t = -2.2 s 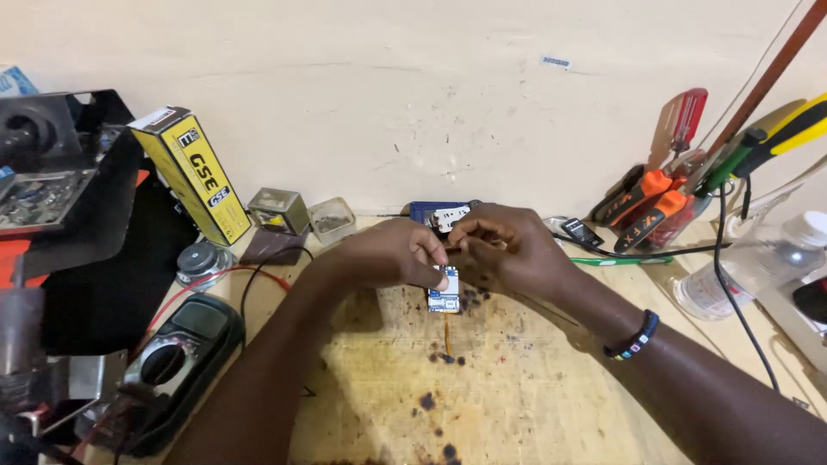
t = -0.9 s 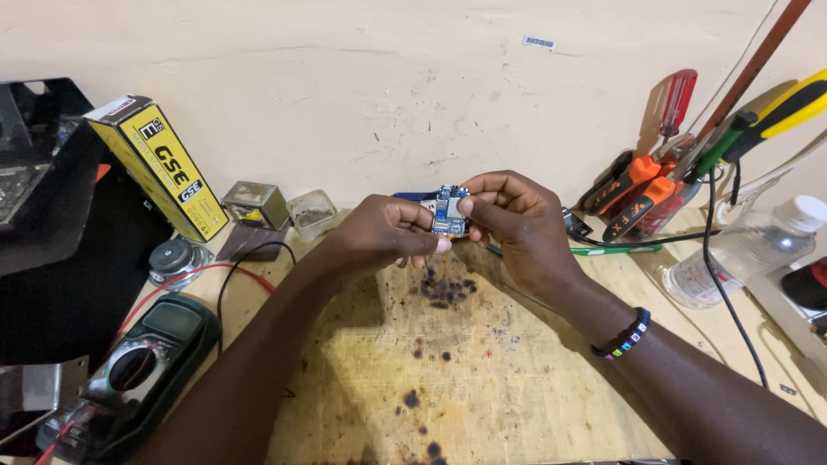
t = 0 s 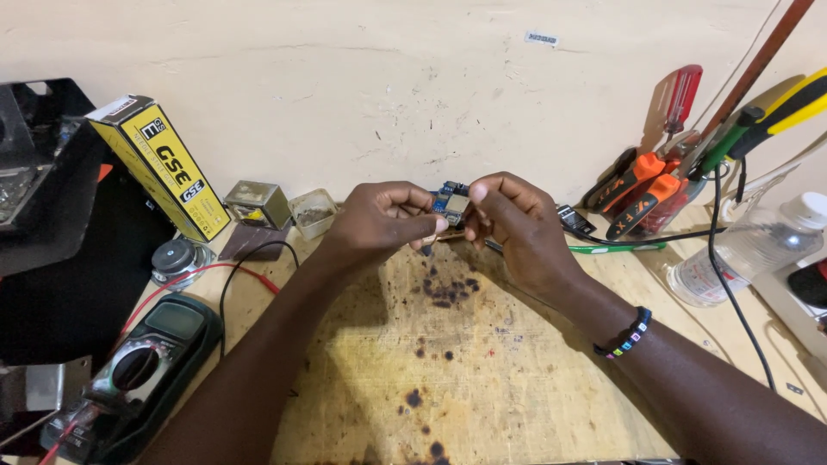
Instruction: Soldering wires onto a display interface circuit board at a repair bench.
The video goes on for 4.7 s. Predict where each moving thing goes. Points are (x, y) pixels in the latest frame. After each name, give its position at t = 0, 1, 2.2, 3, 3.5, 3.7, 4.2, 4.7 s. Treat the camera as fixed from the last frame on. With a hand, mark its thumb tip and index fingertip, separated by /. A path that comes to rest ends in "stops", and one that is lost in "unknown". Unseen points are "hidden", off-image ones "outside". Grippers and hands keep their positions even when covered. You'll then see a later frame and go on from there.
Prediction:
small blue circuit board with flex cable: (451, 205) (451, 217) (445, 227) (445, 230) (441, 240) (439, 242) (447, 266) (449, 299)
left hand: (440, 226)/(442, 216) (419, 202)/(434, 187) (436, 213)/(446, 198) (437, 220)/(449, 206) (433, 194)/(439, 181) (433, 194)/(440, 185) (413, 188)/(423, 195) (402, 200)/(409, 199)
right hand: (476, 192)/(470, 198) (466, 209)/(473, 192) (463, 217)/(464, 203) (462, 220)/(462, 208) (454, 236)/(452, 228) (454, 235)/(450, 226) (459, 253)/(451, 248) (460, 254)/(452, 258)

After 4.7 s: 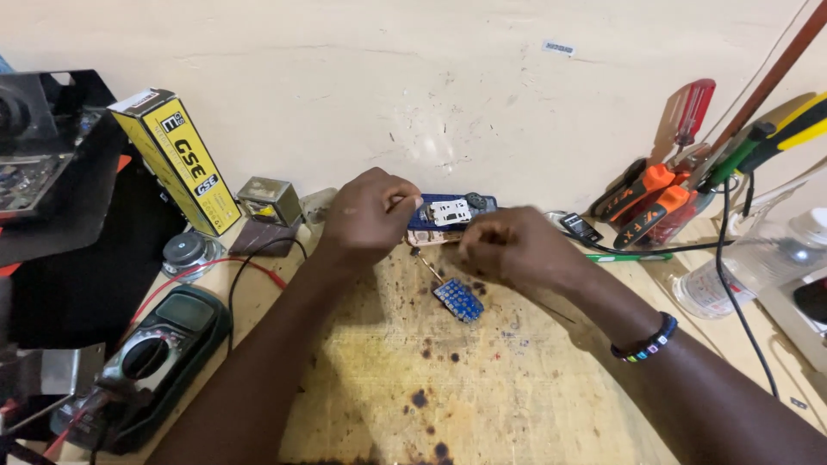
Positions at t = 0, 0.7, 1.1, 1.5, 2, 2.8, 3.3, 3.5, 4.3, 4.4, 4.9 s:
white and silver metal plate: (450, 212) (445, 210) (445, 210) (447, 212) (453, 222) (453, 250) stops
dark blue phone casing: (446, 209) (439, 198) (440, 201) (440, 205) (449, 205) (427, 213) stops
left hand: (414, 201)/(420, 200) (418, 220)/(425, 213) (416, 211)/(424, 206) (410, 205)/(418, 200) (405, 192)/(410, 186) (413, 205)/(415, 202) (410, 210)/(419, 204) (409, 209)/(419, 201) stops
right hand: (470, 257)/(462, 260) (465, 219)/(453, 199) (459, 226)/(450, 197) (461, 227)/(454, 196) (486, 211)/(475, 188) (437, 209)/(431, 208) (432, 214)/(432, 211) (435, 214)/(435, 211) (437, 212)/(437, 207) (440, 213)/(437, 208) (439, 211)/(447, 204)

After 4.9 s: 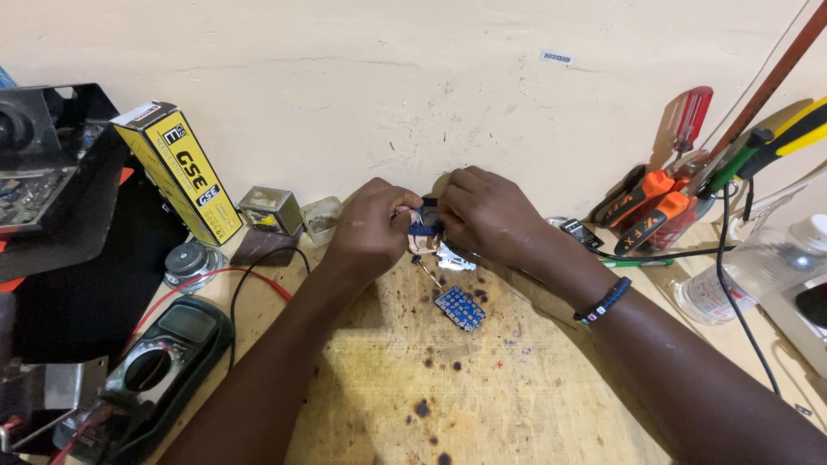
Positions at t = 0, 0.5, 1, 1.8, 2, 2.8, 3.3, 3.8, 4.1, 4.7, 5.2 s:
dark blue phone casing: (429, 220) (454, 221) stops
left hand: (408, 212)/(418, 205) (437, 204)/(441, 190) (443, 214)/(448, 209) (437, 207)/(444, 201) (435, 199)/(440, 188) (443, 212)/(447, 210) (441, 212)/(445, 213) (452, 222)/(450, 209) (448, 223)/(447, 198) (444, 223)/(445, 191) (443, 219)/(444, 188)
right hand: (440, 218)/(448, 211) (455, 200)/(449, 205) (460, 212)/(453, 215) (449, 211)/(442, 216) (455, 205)/(448, 210) (456, 217)/(452, 211) (453, 218)/(450, 201) (452, 211)/(451, 193) (453, 216)/(452, 202) (454, 220)/(450, 213) (454, 217)/(450, 212)

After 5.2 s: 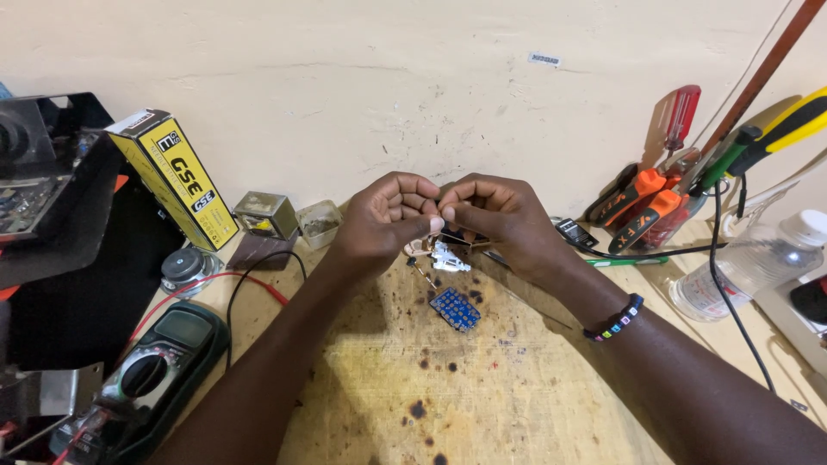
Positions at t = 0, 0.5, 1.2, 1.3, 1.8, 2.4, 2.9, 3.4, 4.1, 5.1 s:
small blue circuit board with flex cable: (455, 310) (455, 310) (455, 310) (455, 310) (455, 310) (455, 310) (455, 310) (454, 311) (448, 254) (444, 210)
left hand: (434, 223)/(435, 192) (436, 227)/(435, 199) (438, 231)/(436, 200) (439, 228)/(436, 200) (433, 215)/(437, 215) (432, 213)/(435, 210) (433, 220)/(435, 220) (419, 206)/(423, 208) (421, 213)/(431, 212) (414, 198)/(421, 194)
right hand: (445, 220)/(441, 215) (446, 213)/(437, 214) (444, 220)/(439, 213) (446, 217)/(441, 210) (446, 214)/(442, 205) (450, 207)/(442, 212) (446, 206)/(441, 211) (463, 292)/(447, 268) (453, 248)/(443, 248) (452, 238)/(440, 195)

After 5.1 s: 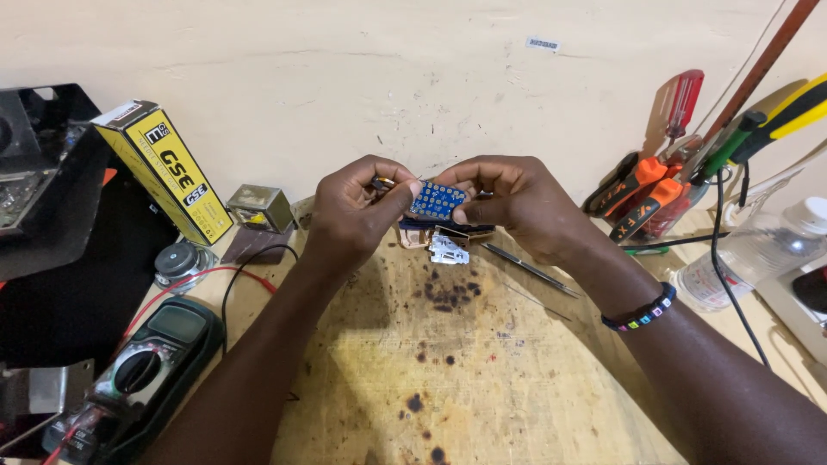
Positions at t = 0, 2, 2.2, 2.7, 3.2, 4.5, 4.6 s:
small blue circuit board with flex cable: (439, 201) (420, 294) (420, 294) (420, 294) (420, 294) (370, 263) (369, 263)
black corded soldering iron: hidden hidden (546, 90) (546, 193) (524, 219) (480, 250) (478, 253)
left hand: (409, 189)/(415, 184) (422, 233)/(425, 239) (414, 250)/(413, 261) (420, 263)/(419, 267) (400, 262)/(408, 261) (377, 259)/(375, 253) (374, 257)/(375, 253)

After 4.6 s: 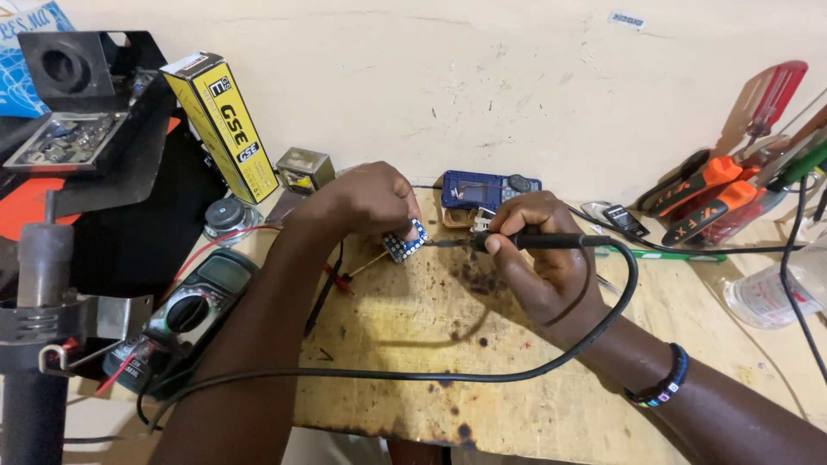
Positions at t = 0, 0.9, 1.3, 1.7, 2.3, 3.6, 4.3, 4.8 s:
small blue circuit board with flex cable: (404, 242) (406, 244) (406, 242) (405, 242) (405, 243) (405, 243) (398, 192) (327, 119)
black corded soldering iron: (523, 242) (512, 249) (511, 251) (510, 254) (508, 258) (509, 260) (572, 185) (353, 174)
left hand: (412, 236)/(413, 232) (408, 234)/(411, 232) (408, 233)/(412, 230) (408, 234)/(410, 231) (408, 234)/(411, 231) (408, 234)/(410, 233) (402, 186)/(416, 171) (326, 103)/(335, 90)
right hand: (493, 237)/(507, 231) (482, 244)/(496, 235) (479, 247)/(492, 240) (481, 247)/(492, 242) (477, 251)/(487, 248) (478, 253)/(486, 248) (530, 175)/(555, 174) (332, 178)/(340, 178)

